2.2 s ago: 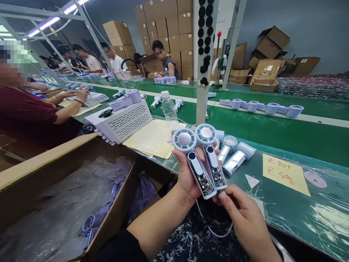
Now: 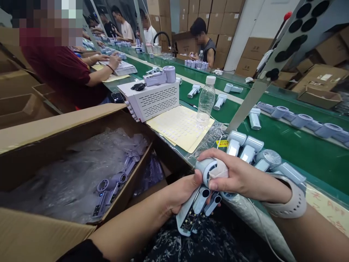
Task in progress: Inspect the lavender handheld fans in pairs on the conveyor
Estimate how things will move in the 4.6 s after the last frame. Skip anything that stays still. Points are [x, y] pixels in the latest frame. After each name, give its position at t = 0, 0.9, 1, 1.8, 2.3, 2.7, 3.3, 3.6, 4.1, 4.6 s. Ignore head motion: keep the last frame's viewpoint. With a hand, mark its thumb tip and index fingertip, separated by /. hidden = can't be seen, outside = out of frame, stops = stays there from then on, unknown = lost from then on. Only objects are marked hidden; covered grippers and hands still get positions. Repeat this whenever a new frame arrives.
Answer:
pale lavender handheld fan: [197, 194] [251, 210] [255, 205] [273, 186] [257, 181] [261, 186] [258, 180] [260, 183] [275, 202] [279, 207]
pale lavender handheld fan: [215, 199] [254, 161] [284, 189] [314, 216] [314, 215] [311, 216] [317, 215] [322, 219] [322, 233] [337, 242]
small pale wiping cloth: [219, 170] [217, 134] stops
left hand: [195, 169]/[215, 196] [213, 203]/[208, 163] unknown
right hand: [206, 182]/[196, 162] [233, 194]/[218, 176] [257, 205]/[248, 187] [310, 225]/[287, 206] [309, 224]/[289, 208] [307, 220]/[286, 208] [310, 219]/[289, 207] [319, 220]/[298, 202] [348, 236]/[303, 214] [347, 230]/[321, 229]

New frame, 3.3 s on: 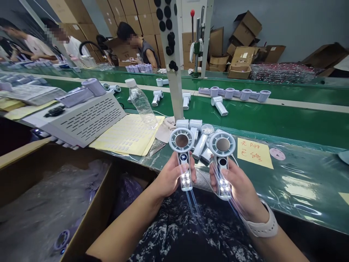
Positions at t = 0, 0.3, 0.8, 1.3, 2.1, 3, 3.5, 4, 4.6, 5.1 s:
pale lavender handheld fan: [183, 156] [180, 158] [191, 168] [191, 172] [197, 178] [201, 198] [203, 209] [205, 228] [205, 203] [208, 211]
pale lavender handheld fan: [223, 162] hidden hidden [224, 177] hidden hidden [250, 209] [264, 231] [222, 209] [218, 201]
left hand: [190, 165]/[191, 156] [192, 174]/[192, 158] [190, 164]/[193, 157] [196, 171]/[204, 165] [201, 179]/[202, 160] unknown
right hand: [218, 167]/[211, 165] [223, 164]/[216, 158] [232, 166]/[216, 166] [232, 163]/[220, 170] [232, 161]/[225, 150] unknown

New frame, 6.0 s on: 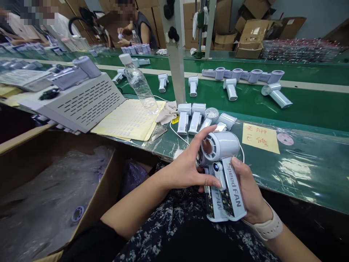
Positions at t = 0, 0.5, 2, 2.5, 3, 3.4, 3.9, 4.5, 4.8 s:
pale lavender handheld fan: [214, 189] [300, 131] outside hidden hidden hidden hidden hidden hidden
pale lavender handheld fan: [228, 172] [317, 135] outside hidden hidden hidden hidden hidden hidden
pale lavender handheld fan: [230, 89] [230, 89] [185, 142] [154, 129] [177, 131] [179, 134] [171, 144] [119, 135] [133, 165]
pale lavender handheld fan: [276, 95] [276, 95] [200, 129] [171, 118] [194, 122] [192, 122] [189, 126] [133, 120] [147, 156]
white charging cable: [242, 154] [242, 154] [242, 154] [196, 200] [197, 201] [190, 201] [192, 202] [199, 161] [199, 161]
left hand: [224, 189]/[214, 126] [201, 153]/[202, 130] [181, 131]/[197, 139] [134, 127]/[166, 129] [147, 116]/[184, 133] [144, 129]/[181, 136] [130, 140]/[178, 143] [80, 133]/[133, 135] [100, 157]/[137, 164]
right hand: [228, 154]/[207, 161] [285, 147]/[312, 124] [197, 168]/[198, 147] [199, 169]/[198, 171] [193, 168]/[203, 187] [193, 161]/[196, 178] [199, 160]/[203, 182] [234, 133]/[234, 137] [161, 108]/[165, 111]

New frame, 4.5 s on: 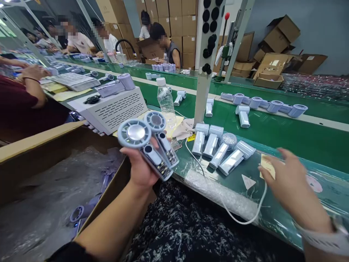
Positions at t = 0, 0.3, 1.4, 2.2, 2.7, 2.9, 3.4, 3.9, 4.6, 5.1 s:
pale lavender handheld fan: [145, 148] [142, 178] [168, 188] [159, 184] [163, 181] [161, 179] [190, 145] [228, 167] [211, 163] [214, 167]
pale lavender handheld fan: [161, 137] [169, 173] [201, 194] [192, 188] [194, 184] [192, 168] [254, 174] [257, 179] [245, 180] [244, 180]
small pale wiping cloth: [184, 129] [181, 129] [202, 158] [182, 154] [178, 139] [190, 130] stops
left hand: [125, 148]/[160, 152] [128, 168]/[156, 181] [155, 166]/[175, 197] [141, 164]/[166, 190] [148, 162]/[167, 187] [146, 175]/[166, 180] [196, 159]/[197, 146] [246, 191]/[238, 174] [223, 174]/[220, 165] [228, 180]/[224, 172]
right hand: [258, 169]/[256, 171] [183, 126]/[185, 129] [187, 156]/[177, 154] [161, 152]/[153, 148] [158, 135]/[167, 145] [181, 133]/[188, 116] [259, 188]/[250, 177] [274, 195]/[260, 187] [253, 187]/[243, 180] [254, 187]/[244, 187]

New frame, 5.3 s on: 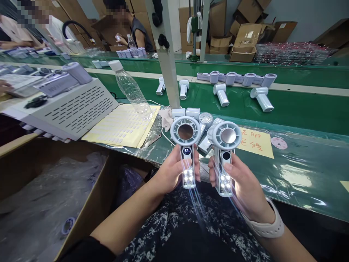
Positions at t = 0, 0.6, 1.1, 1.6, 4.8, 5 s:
pale lavender handheld fan: [187, 150] [185, 145] [187, 149] [185, 156] [209, 150] [317, 150]
pale lavender handheld fan: [226, 155] [226, 155] [227, 157] [230, 163] [231, 193] [321, 177]
left hand: [194, 159]/[195, 150] [195, 162]/[192, 146] [199, 164]/[196, 152] [201, 162]/[194, 150] [213, 149]/[205, 121] [199, 148]/[201, 137]
right hand: [220, 159]/[213, 159] [222, 159]/[215, 160] [223, 160]/[216, 163] [239, 155]/[218, 160] [249, 211]/[224, 160] [297, 166]/[311, 159]

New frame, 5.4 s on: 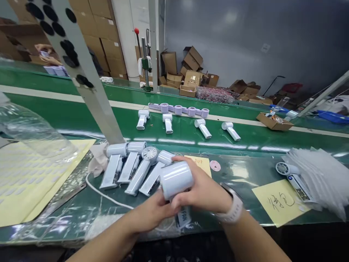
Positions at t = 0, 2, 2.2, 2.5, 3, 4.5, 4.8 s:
pale lavender handheld fan: [178, 188] outside outside [4, 229] [82, 238] outside outside
pale lavender handheld fan: [168, 123] hidden [181, 126] [191, 138] [221, 177] hidden hidden
pale lavender handheld fan: [142, 119] hidden [174, 131] [180, 143] [204, 186] hidden hidden
left hand: [185, 204]/[195, 191] outside/[10, 233] outside/[16, 219] outside/[39, 219] outside/[94, 227] unknown

